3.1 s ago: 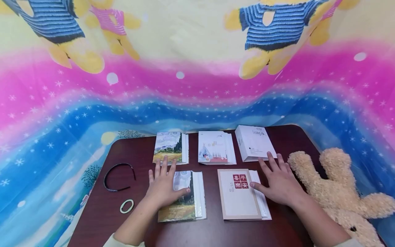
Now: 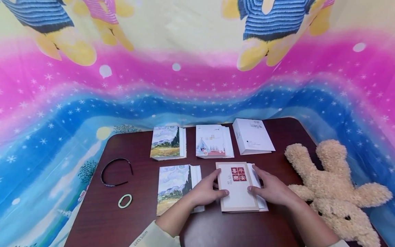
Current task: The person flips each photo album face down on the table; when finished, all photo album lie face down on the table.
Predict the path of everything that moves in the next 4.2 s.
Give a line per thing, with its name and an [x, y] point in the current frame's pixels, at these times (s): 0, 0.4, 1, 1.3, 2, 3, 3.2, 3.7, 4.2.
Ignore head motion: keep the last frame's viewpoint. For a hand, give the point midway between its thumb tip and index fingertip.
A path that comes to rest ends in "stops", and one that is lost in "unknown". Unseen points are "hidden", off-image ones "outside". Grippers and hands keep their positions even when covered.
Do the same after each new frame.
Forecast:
beige photo album with red characters: [239, 187] [239, 186] [239, 184] [239, 182] [237, 181] [232, 180] [232, 179] [234, 177] [235, 176]
left hand: [227, 181] [228, 179] [228, 177] [228, 176] [228, 173] stops
right hand: [253, 177] [252, 178] [248, 178] [247, 177] [244, 177] [237, 175] [237, 173] [237, 168] [237, 167]

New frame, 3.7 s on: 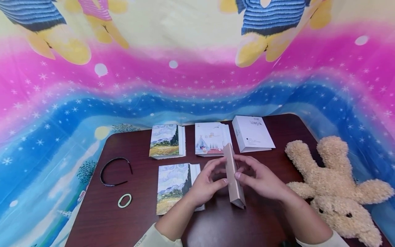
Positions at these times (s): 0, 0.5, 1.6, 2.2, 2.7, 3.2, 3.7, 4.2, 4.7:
beige photo album with red characters: [233, 176] [235, 175] [244, 175] [249, 177] [251, 178] [252, 179] [251, 180] [249, 181] [246, 181]
left hand: [230, 170] [231, 170] [238, 173] [242, 179] [242, 185] [241, 187] [240, 188] [237, 187] [234, 187]
right hand: [236, 166] [237, 165] [250, 164] [258, 166] [265, 167] [268, 168] [269, 171] [269, 174] [265, 177]

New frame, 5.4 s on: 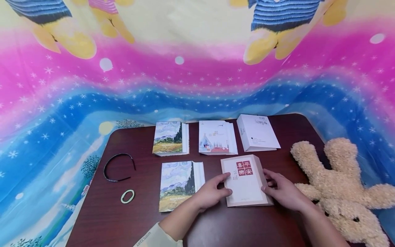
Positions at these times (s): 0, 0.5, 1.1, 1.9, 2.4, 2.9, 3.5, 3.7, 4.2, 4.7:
left hand: [234, 183] [234, 183] [229, 181] [214, 176] [207, 174] [196, 174] [184, 174] [181, 174] [171, 177] [166, 179]
right hand: [265, 179] [264, 180] [255, 175] [232, 173] [220, 173] [211, 176] [205, 178] [202, 180] [200, 179] [196, 183]

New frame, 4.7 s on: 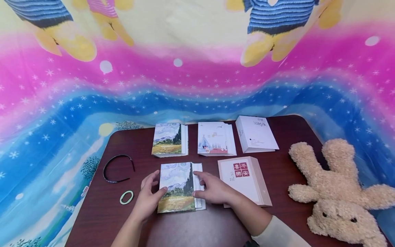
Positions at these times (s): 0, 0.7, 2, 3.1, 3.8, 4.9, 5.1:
photo album with landscape painting cover: [181, 187] [181, 187] [177, 184] [181, 182] [184, 181] [196, 177] [199, 177]
left hand: [165, 180] [169, 181] [168, 174] [175, 175] [179, 175] [192, 172] [195, 171]
right hand: [195, 183] [193, 184] [187, 188] [185, 183] [186, 178] [199, 170] [202, 169]

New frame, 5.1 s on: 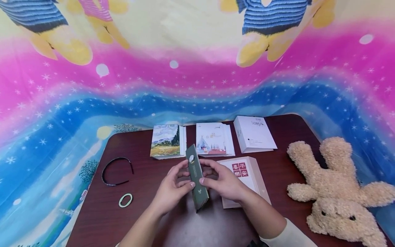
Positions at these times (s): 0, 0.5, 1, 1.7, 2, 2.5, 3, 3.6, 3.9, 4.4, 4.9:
photo album with landscape painting cover: [197, 178] [201, 178] [201, 180] [195, 183] [193, 184] [188, 186] [184, 188] stops
left hand: [193, 172] [198, 172] [199, 175] [193, 181] [189, 183] [184, 185] [182, 187] [180, 186] [181, 187] [182, 184] [188, 179]
right hand: [200, 170] [206, 170] [212, 171] [211, 175] [209, 176] [206, 181] [204, 184] [204, 186] [205, 187] [210, 185] [214, 182]

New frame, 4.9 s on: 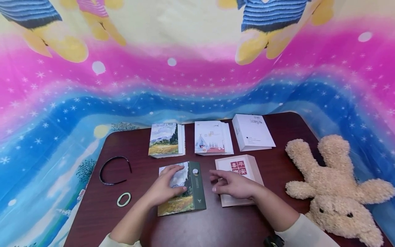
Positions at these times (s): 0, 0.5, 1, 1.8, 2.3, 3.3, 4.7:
left hand: [187, 177] [195, 173] [203, 165] [216, 156] [224, 152] [238, 143] [247, 140]
right hand: [213, 181] [222, 174] [230, 162] [248, 151] [258, 146] [264, 134] [266, 130]

